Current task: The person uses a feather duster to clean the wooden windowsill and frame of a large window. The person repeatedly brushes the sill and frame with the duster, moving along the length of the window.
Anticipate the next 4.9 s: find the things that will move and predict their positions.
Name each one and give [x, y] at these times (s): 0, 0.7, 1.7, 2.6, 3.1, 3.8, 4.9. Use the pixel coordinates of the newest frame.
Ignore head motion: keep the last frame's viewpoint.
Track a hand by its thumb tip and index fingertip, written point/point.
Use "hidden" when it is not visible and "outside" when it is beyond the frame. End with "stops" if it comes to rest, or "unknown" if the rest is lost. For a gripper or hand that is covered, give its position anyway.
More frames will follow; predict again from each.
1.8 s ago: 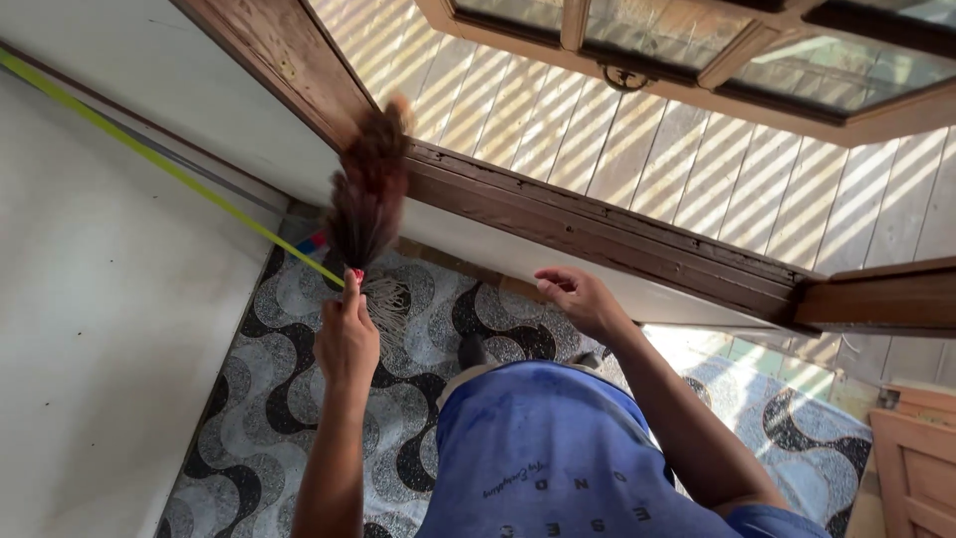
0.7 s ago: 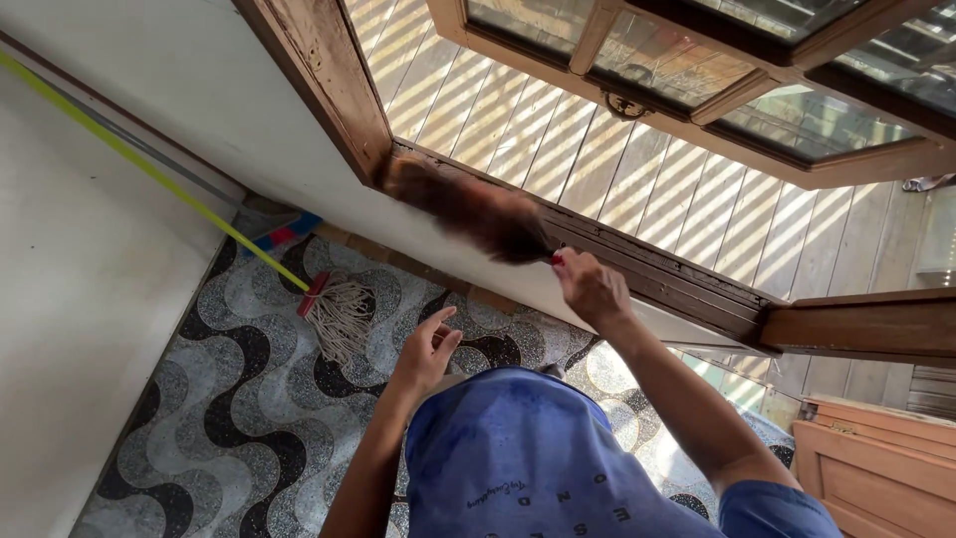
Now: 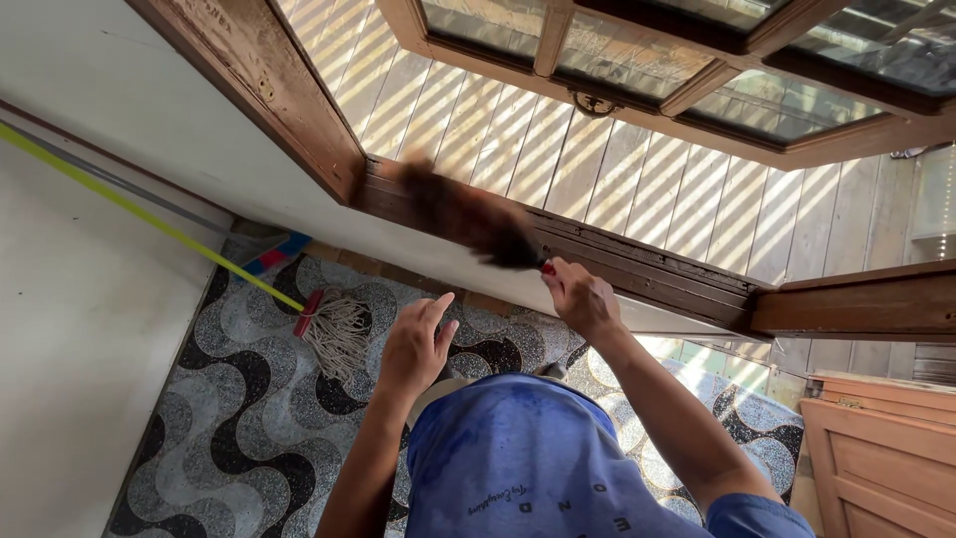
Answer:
brown feather duster with red handle: [478, 223] [478, 223] [478, 213] [487, 219] [523, 207] [549, 240] [558, 247]
left hand: [455, 322]/[452, 294] [428, 326]/[419, 289] [410, 322]/[404, 310] [508, 336]/[499, 333] [479, 341]/[482, 328] [487, 340]/[489, 333] [494, 346]/[495, 343]
right hand: [541, 277]/[552, 275] [546, 281]/[556, 271] [547, 269]/[556, 257] [558, 277]/[564, 262] [572, 270]/[581, 260] [608, 296]/[617, 288] [614, 317]/[623, 307]

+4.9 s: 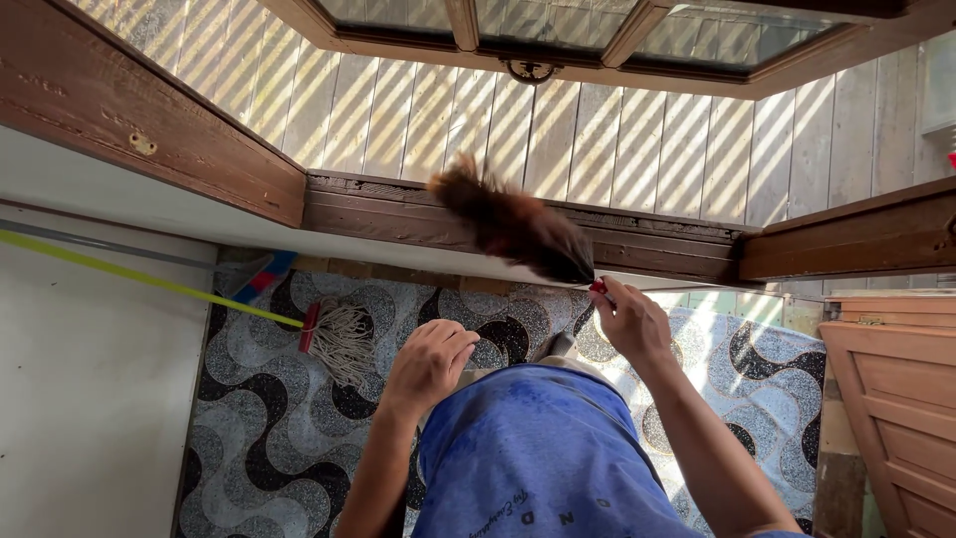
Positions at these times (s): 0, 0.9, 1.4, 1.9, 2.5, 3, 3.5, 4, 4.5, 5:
brown feather duster with red handle: [523, 230] [533, 226] [542, 218] [535, 216] [490, 225] [404, 219] [400, 223] [491, 229] [564, 225] [548, 215]
left hand: [470, 347]/[471, 343] [463, 349]/[467, 345] [465, 348]/[468, 345] [465, 348]/[466, 346] [463, 347]/[467, 345] [462, 349]/[464, 344] [446, 359]/[446, 354] [461, 351]/[464, 347] [511, 349]/[514, 337] [523, 329]/[521, 305]
right hand: [591, 294]/[600, 281] [589, 291]/[596, 287] [593, 288]/[605, 284] [588, 284]/[600, 276] [558, 288]/[566, 274] [491, 255]/[499, 244] [480, 254]/[490, 250] [560, 287]/[567, 276] [572, 300]/[562, 310] [529, 300]/[526, 304]

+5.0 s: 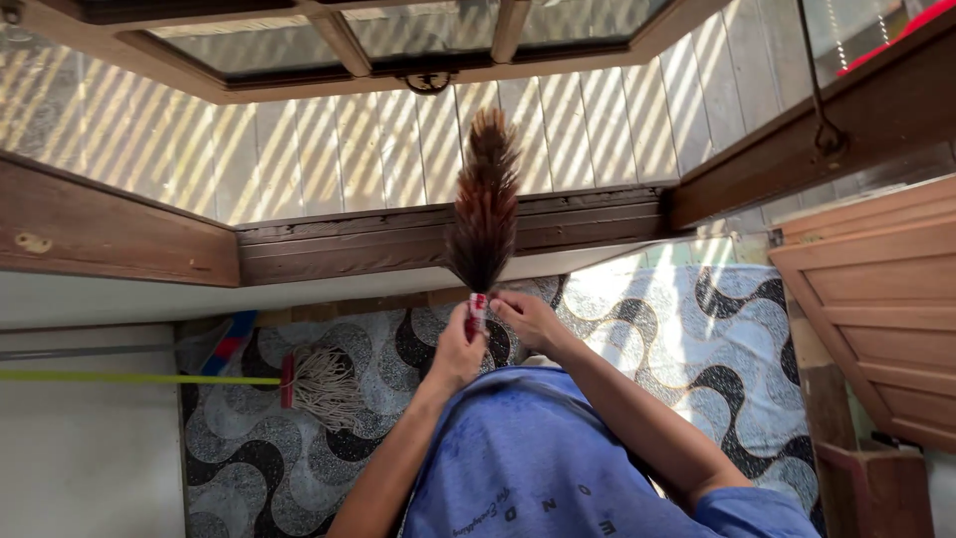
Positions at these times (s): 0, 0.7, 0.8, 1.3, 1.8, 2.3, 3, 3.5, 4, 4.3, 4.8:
brown feather duster with red handle: [484, 214] [553, 237] [569, 255] [547, 257] [549, 252] [565, 244] [543, 250] [537, 253] [547, 251] [510, 233] [491, 221]
left hand: [487, 329]/[481, 306] [493, 312]/[492, 279] [491, 311]/[489, 284] [474, 314]/[474, 287] [476, 318]/[478, 292] [491, 317]/[492, 288] [475, 334]/[477, 301] [468, 341]/[470, 308] [474, 342]/[475, 310] [466, 322]/[463, 292] [454, 294]/[449, 268]
right hand: [486, 299]/[486, 304] [614, 275]/[632, 250] [609, 276]/[625, 253] [585, 267]/[598, 246] [575, 261]/[589, 237] [582, 267]/[600, 241] [572, 259]/[569, 245] [563, 262]/[562, 252] [558, 268]/[569, 268] [576, 264]/[592, 263] [588, 263]/[597, 252]

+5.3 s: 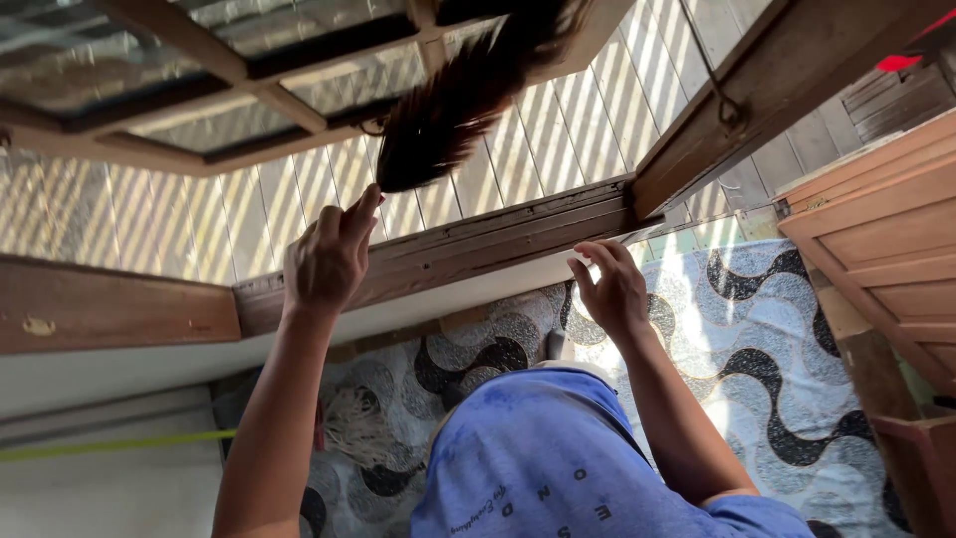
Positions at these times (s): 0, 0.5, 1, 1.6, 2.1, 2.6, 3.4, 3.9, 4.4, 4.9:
brown feather duster with red handle: [460, 102] [479, 111] [485, 166] [479, 195] [355, 121] [227, 138] [174, 135] [181, 94] [240, 126] [382, 129]
left hand: [367, 222]/[377, 190] [395, 204]/[404, 177] [445, 246]/[446, 225] [477, 346]/[471, 322] [410, 369]/[405, 344] [389, 393]/[382, 369] [369, 370]/[340, 338] [383, 372]/[360, 336] [387, 380]/[369, 348] [405, 375]/[395, 345]
right hand: [570, 261]/[577, 251] [578, 262]/[583, 254] [538, 286]/[541, 274] [569, 228]/[563, 220] [430, 95]/[429, 72] [336, 118]/[350, 100] [293, 109]/[300, 110] [267, 66]/[268, 64] [362, 100]/[358, 94] [463, 111]/[464, 98]

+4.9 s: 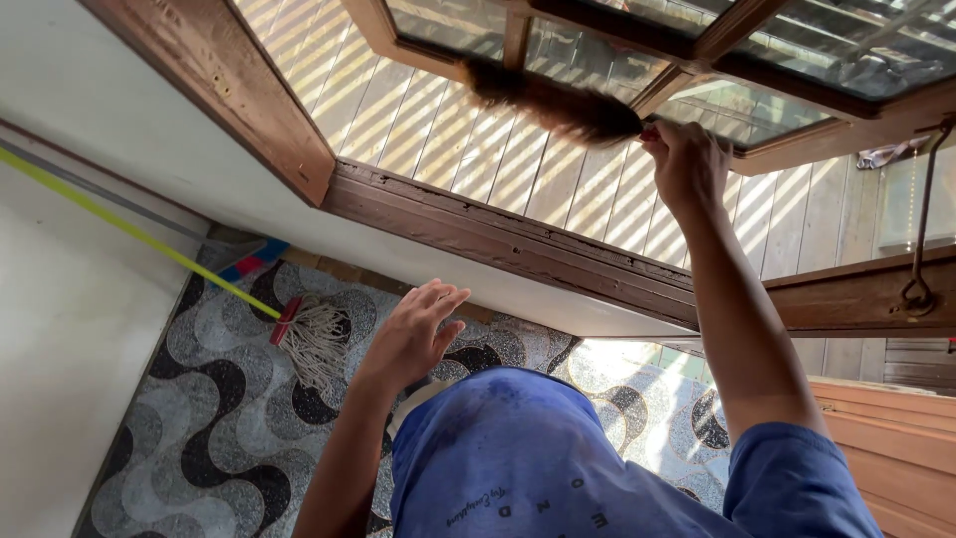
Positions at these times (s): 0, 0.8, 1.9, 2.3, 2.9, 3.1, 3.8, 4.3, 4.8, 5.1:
brown feather duster with red handle: [565, 109] [651, 99] [722, 11] [716, 70] [683, 194] [631, 237] [463, 243] [414, 214] [535, 258] [650, 286]
left hand: [460, 328]/[465, 296] [487, 327]/[500, 296] [481, 331]/[491, 298] [477, 335]/[486, 303] [482, 332]/[492, 305] [486, 339]/[497, 312] [468, 343]/[474, 319] [437, 358]/[442, 330] [471, 345]/[483, 323] [509, 347]/[523, 327]
right hand: [645, 140]/[653, 130] [750, 131]/[753, 130] [761, 83]/[775, 67] [706, 142]/[712, 134] [598, 265]/[579, 277] [594, 306]/[587, 321] [540, 300]/[545, 283] [491, 259]/[497, 240] [582, 343]/[592, 328] [628, 376]/[630, 381]

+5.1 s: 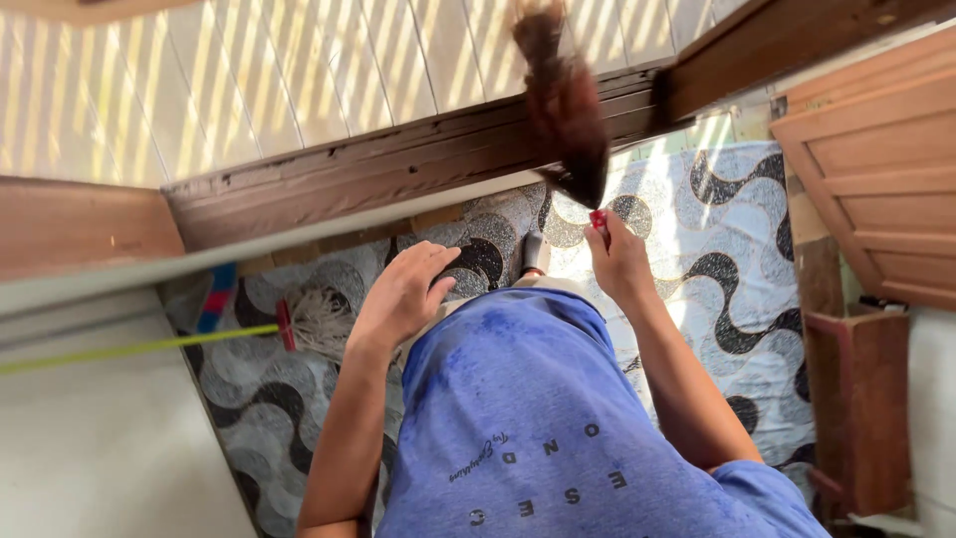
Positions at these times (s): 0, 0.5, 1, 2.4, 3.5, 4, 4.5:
brown feather duster with red handle: [568, 120] [595, 124] [632, 114] [512, 122] [455, 164] [428, 172] [410, 192]
left hand: [454, 282]/[457, 252] [472, 271]/[480, 242] [455, 283]/[457, 254] [440, 293]/[444, 262] [438, 296]/[440, 265] stops
right hand: [589, 229]/[594, 230] [605, 230]/[607, 223] [608, 224]/[613, 217] [540, 234]/[553, 219] [522, 246]/[529, 225] [508, 255]/[509, 223] [505, 250]/[508, 221]

